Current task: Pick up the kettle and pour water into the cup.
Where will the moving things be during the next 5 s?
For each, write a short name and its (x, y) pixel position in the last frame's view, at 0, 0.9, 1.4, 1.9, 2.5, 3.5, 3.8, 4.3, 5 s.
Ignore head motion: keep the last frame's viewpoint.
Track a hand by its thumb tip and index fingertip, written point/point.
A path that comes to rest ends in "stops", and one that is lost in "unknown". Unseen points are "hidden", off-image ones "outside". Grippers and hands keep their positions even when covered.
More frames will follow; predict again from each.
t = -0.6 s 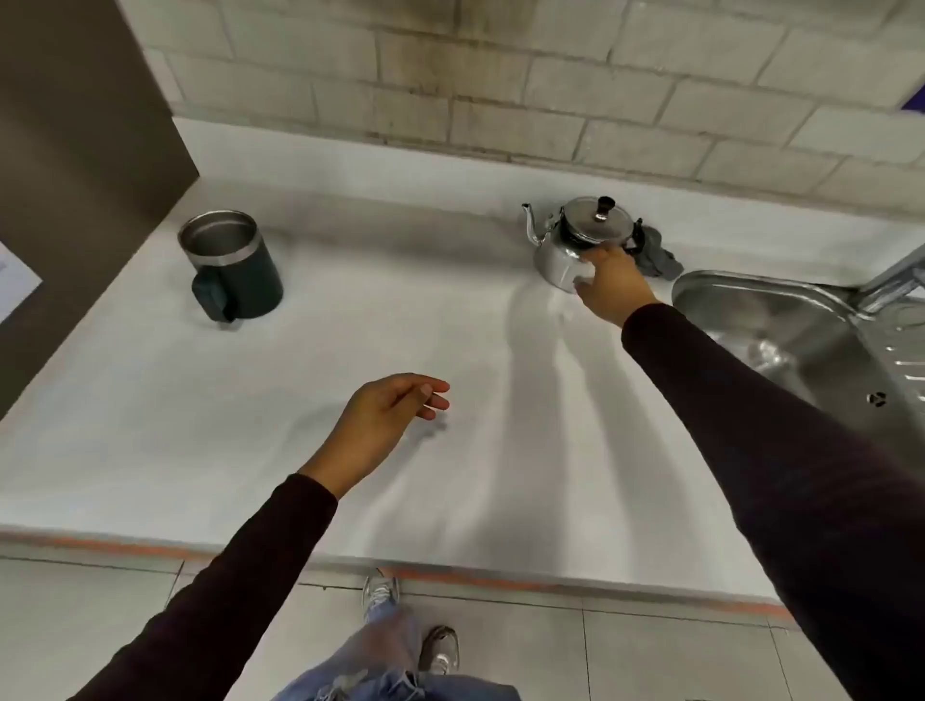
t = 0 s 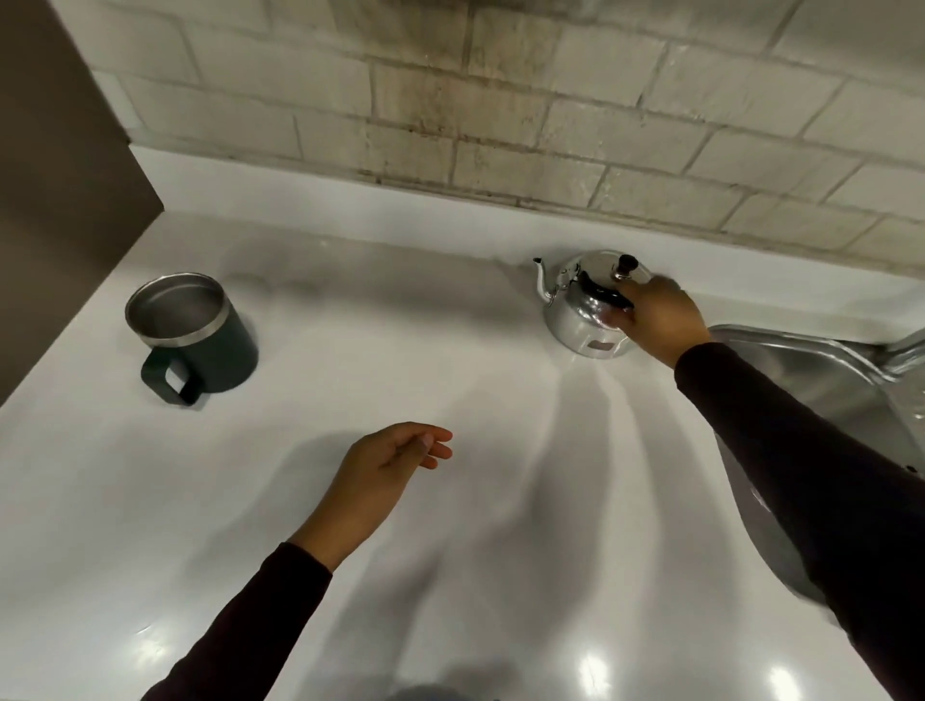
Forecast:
silver metal kettle: (594, 308) (443, 364) (339, 335) (324, 323) (330, 300) (344, 289) (349, 290) (366, 352) (572, 342)
left hand: (427, 433)/(453, 436) (303, 429)/(336, 423) (218, 445)/(249, 438) (187, 446)/(216, 437) (183, 437)/(212, 431) (194, 435)/(224, 431) (194, 433)/(226, 430) (214, 441)/(250, 435) (434, 395)/(466, 398)
right hand: (607, 308)/(617, 294) (396, 250)/(382, 232) (209, 246)/(200, 231) (175, 244)/(169, 231) (149, 227)/(147, 213) (147, 217)/(144, 198) (149, 213)/(146, 193) (269, 242)/(283, 227) (591, 265)/(592, 259)

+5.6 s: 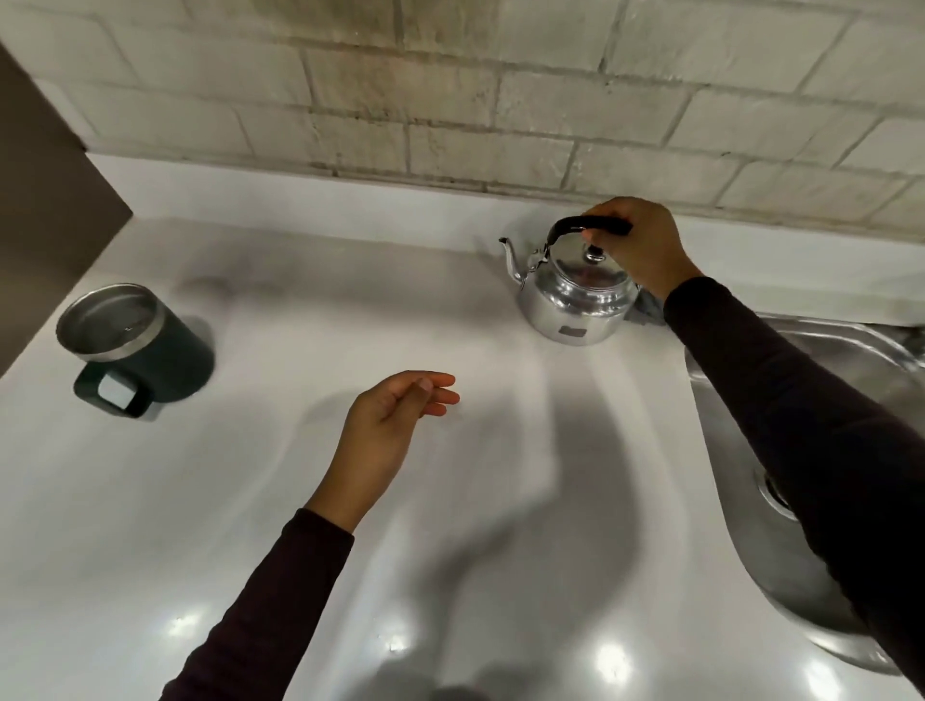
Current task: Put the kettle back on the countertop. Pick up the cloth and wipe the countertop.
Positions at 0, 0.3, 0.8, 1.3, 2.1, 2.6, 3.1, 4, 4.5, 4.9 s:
dark green metal mug: (136, 350) (136, 350) (136, 350) (136, 350) (136, 350) (109, 332) outside (16, 351) (108, 350) (112, 351)
gray cloth: (646, 308) (646, 308) (657, 293) (535, 389) (240, 426) (281, 347) (243, 365) (186, 451) (235, 432) (229, 437)
left hand: (424, 378)/(453, 379) (433, 401)/(465, 405) (477, 427)/(510, 432) (413, 427)/(446, 428) (54, 392)/(62, 381) (79, 357)/(61, 392) outside outside (84, 376)/(77, 400) (28, 382)/(28, 381)
right hand: (583, 237)/(581, 223) (575, 308)/(568, 283) (662, 308)/(665, 303) (548, 383)/(553, 400) (217, 410)/(278, 359) (259, 342)/(275, 318) (198, 393)/(217, 351) (184, 480)/(164, 477) (222, 464)/(199, 437) (224, 475)/(198, 460)

